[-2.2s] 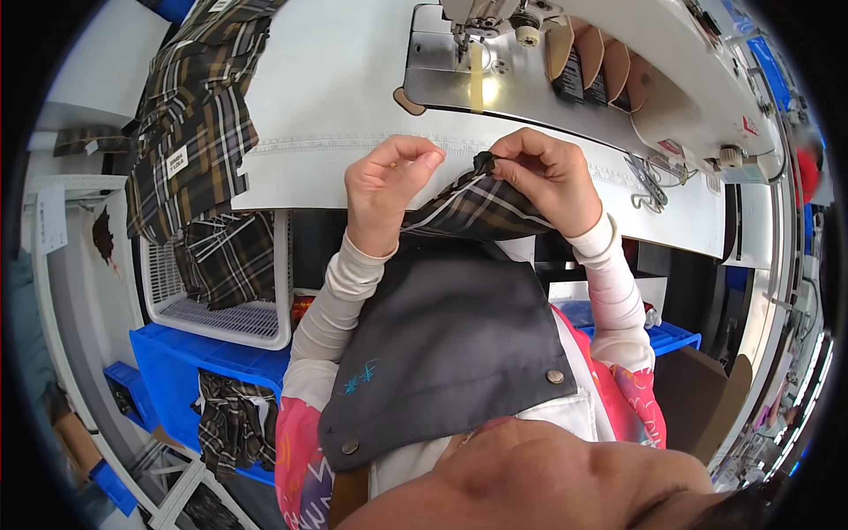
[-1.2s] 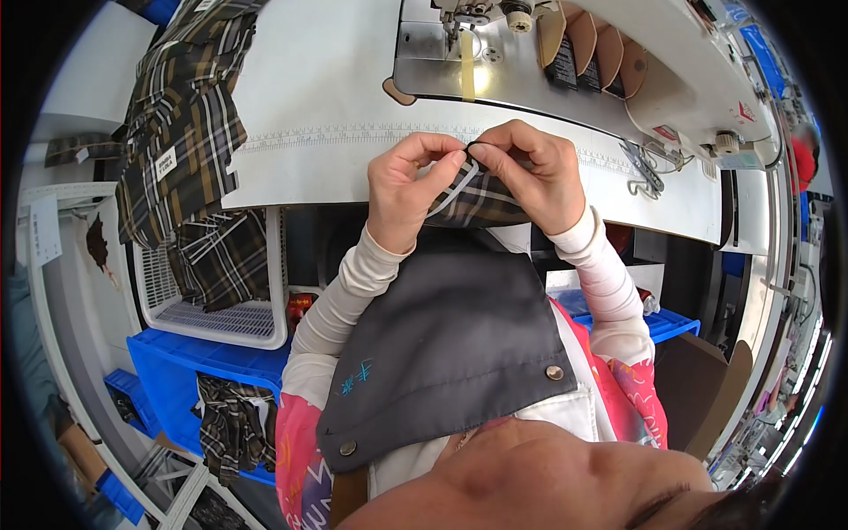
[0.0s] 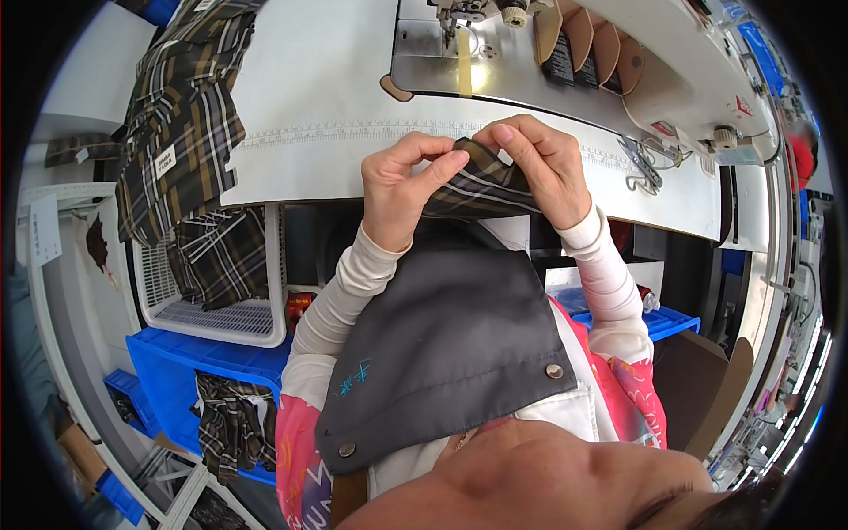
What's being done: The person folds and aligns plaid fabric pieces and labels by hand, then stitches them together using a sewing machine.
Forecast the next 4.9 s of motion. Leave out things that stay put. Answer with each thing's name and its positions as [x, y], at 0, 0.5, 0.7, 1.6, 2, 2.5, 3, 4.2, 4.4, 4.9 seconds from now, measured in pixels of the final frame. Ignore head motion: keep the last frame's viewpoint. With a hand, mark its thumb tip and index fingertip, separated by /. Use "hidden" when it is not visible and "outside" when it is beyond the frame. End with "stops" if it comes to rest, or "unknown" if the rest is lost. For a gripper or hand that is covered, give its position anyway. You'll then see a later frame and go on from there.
dark plaid fabric piece: [477, 185] [471, 189] [424, 191] [346, 88] [353, 88] [358, 85] [360, 83] [354, 67] stops
left hand: [459, 160]/[459, 154] [459, 158]/[461, 151] [399, 154]/[405, 143] [438, 48]/[436, 48] [440, 48]/[432, 48] [440, 43]/[431, 39] [441, 36]/[433, 27] [423, 107]/[426, 86] [422, 107]/[429, 89] [418, 102]/[427, 91]
right hand: [502, 131]/[484, 141] [476, 152]/[475, 146] [416, 147]/[415, 140] [448, 51]/[454, 60] [477, 54]/[474, 42] [457, 67]/[454, 49] [458, 64]/[455, 47] [467, 113]/[462, 99] [465, 118]/[459, 103] [483, 117]/[466, 105]

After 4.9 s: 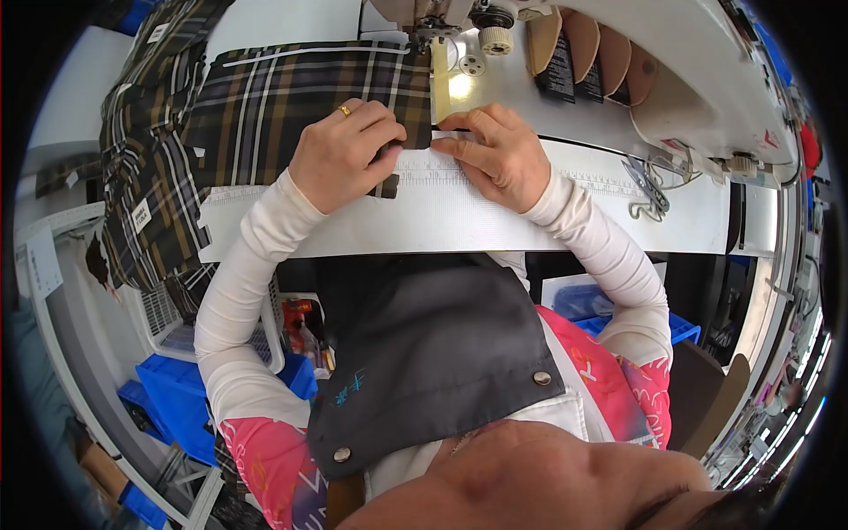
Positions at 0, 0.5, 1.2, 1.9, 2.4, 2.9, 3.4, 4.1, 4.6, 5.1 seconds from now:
dark plaid fabric piece: [307, 111] [306, 113] [304, 114] [304, 115] [304, 111] [306, 112] [308, 116] [307, 90] stops
left hand: [385, 145]/[394, 134] [387, 138]/[389, 128] [393, 137]/[392, 131] [391, 142]/[400, 131] [391, 145]/[398, 136] [395, 144]/[402, 132] [400, 143]/[411, 131] [409, 117]/[413, 104] [409, 109]/[412, 98] [449, 124]/[446, 109]
right hand: [463, 155]/[442, 144] [459, 158]/[442, 145] [451, 150]/[437, 132] [429, 182]/[429, 155] [430, 178]/[426, 154] [442, 159]/[441, 146] [448, 122]/[445, 106] [499, 104]/[492, 85] [575, 107]/[571, 76] [576, 78]/[576, 66]

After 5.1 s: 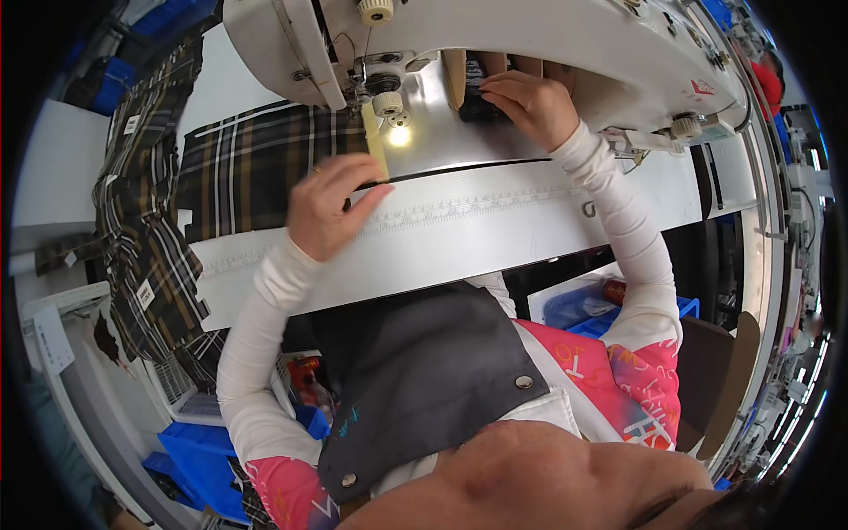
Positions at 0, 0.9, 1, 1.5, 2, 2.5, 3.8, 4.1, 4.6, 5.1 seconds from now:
black printed care label: [477, 90] [453, 164] [455, 166] [459, 169] [456, 170] [433, 160] [431, 202] [432, 205] [427, 206] [335, 235]
black barcode label: hidden [515, 93] [516, 93] [515, 93] [519, 89] [431, 166] [432, 202] [432, 204] [427, 206] [336, 235]
left hand: [378, 180]/[374, 167] [451, 158]/[468, 154] [454, 160]/[470, 156] [456, 164]/[474, 159] [452, 160]/[471, 158] [423, 158]/[443, 142] [397, 215]/[391, 204] [399, 217]/[393, 201] [404, 216]/[396, 199] [335, 228]/[335, 225]
right hand: [491, 101]/[488, 90] [519, 115]/[513, 98] [516, 118]/[510, 96] [518, 118]/[509, 98] [534, 94]/[529, 82] [471, 195]/[473, 182] [470, 207]/[466, 190] [469, 210]/[465, 193] [471, 206]/[467, 197] [424, 189]/[421, 181]

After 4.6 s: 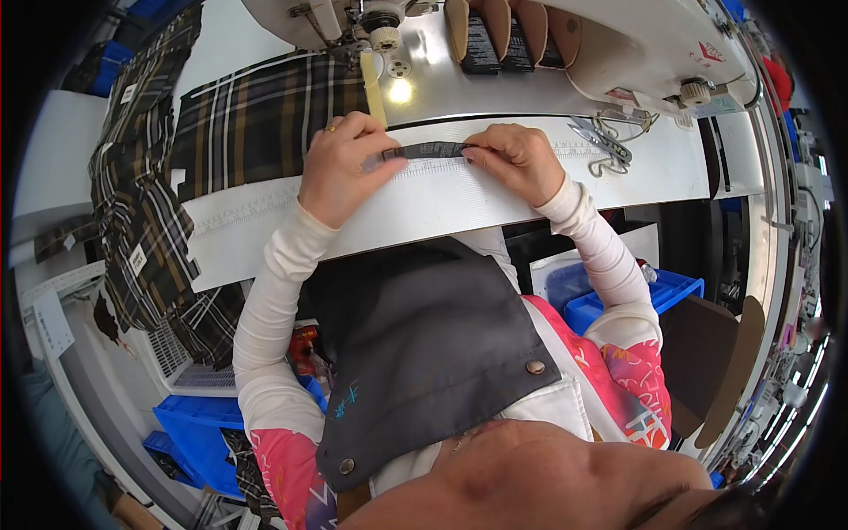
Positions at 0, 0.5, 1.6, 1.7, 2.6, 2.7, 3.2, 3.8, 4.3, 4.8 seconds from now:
black printed care label: [427, 151] [331, 181] [341, 127] [336, 101] [345, 82] [345, 81] [343, 79] [342, 80] hidden hidden
black barcode label: [427, 150] [333, 179] [341, 127] [336, 101] [345, 82] [345, 81] [343, 79] [342, 80] hidden hidden
left hand: [402, 161]/[394, 145] [329, 175]/[330, 172] [352, 122]/[346, 115] [332, 98]/[330, 93] [334, 80]/[327, 82] [334, 78]/[330, 83] [336, 74]/[334, 77] [339, 79]/[330, 69] [305, 116]/[313, 83] [326, 92]/[326, 82]
right hand: [473, 154]/[469, 146] [423, 136]/[421, 128] [363, 79]/[353, 70] [365, 82]/[357, 70] [384, 122]/[360, 104] [399, 94]/[375, 78] [405, 87]/[381, 68] [391, 99]/[363, 87] stops

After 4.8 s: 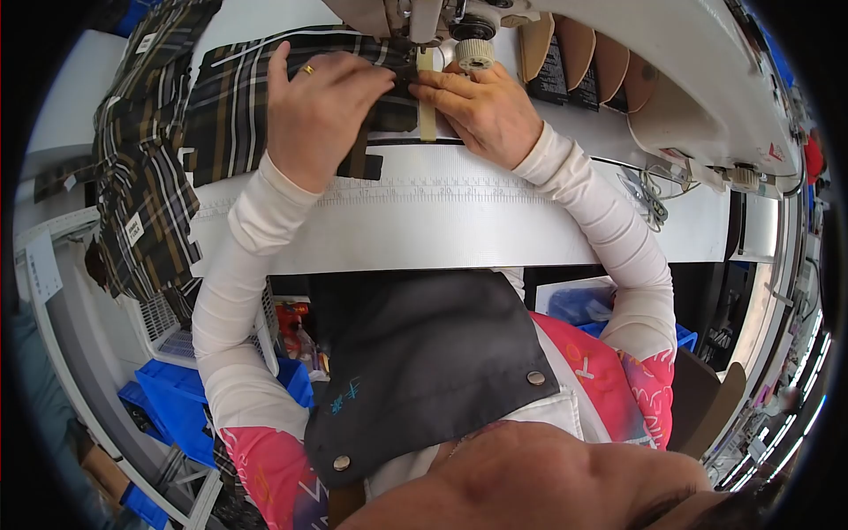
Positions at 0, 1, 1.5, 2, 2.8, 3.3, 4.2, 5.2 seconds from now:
dark plaid fabric piece: [297, 101] [293, 103] [291, 104] [290, 94] [277, 55] [273, 56] [340, 204] [337, 204]
left hand: [377, 88]/[379, 76] [383, 112]/[387, 109] [379, 129]/[387, 120] [373, 124]/[391, 114] [369, 64]/[394, 59] [321, 37]/[334, 31] [393, 142]/[399, 115] [384, 112]/[391, 95]
right hand: [447, 109]/[419, 89] [444, 109]/[420, 89] [446, 109]/[422, 90] [445, 117]/[418, 102] [466, 106]/[448, 81] [469, 106]/[456, 85] [456, 116]/[440, 91] [425, 129]/[404, 102]

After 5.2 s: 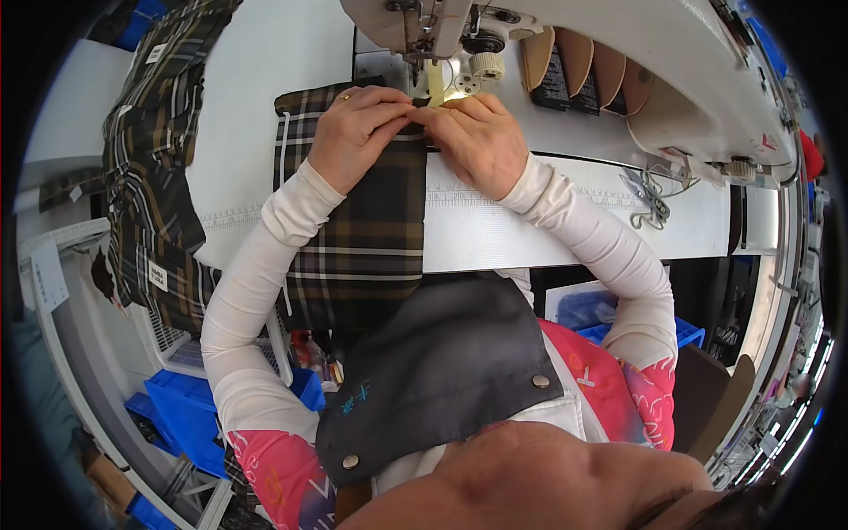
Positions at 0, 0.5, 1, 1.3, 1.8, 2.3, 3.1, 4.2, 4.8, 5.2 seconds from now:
dark plaid fabric piece: [355, 209] [354, 210] [352, 207] [353, 207] [355, 198] [357, 192] [353, 207] stops
left hand: [398, 121]/[405, 105] [393, 117]/[402, 105] [391, 123]/[408, 113] [394, 124]/[407, 114] [398, 110]/[409, 92] [398, 96]/[411, 79] [384, 298]/[385, 295] [396, 290]/[402, 289] [393, 290]/[409, 285] [399, 288]/[409, 283]
right hand: [438, 137]/[418, 112] [440, 155]/[424, 133] [440, 149]/[421, 131] [437, 151]/[428, 131] [442, 120]/[429, 102] [442, 105]/[429, 90] [435, 282]/[419, 279] [424, 286]/[415, 294] [430, 290]/[419, 299] [437, 294]/[430, 288]

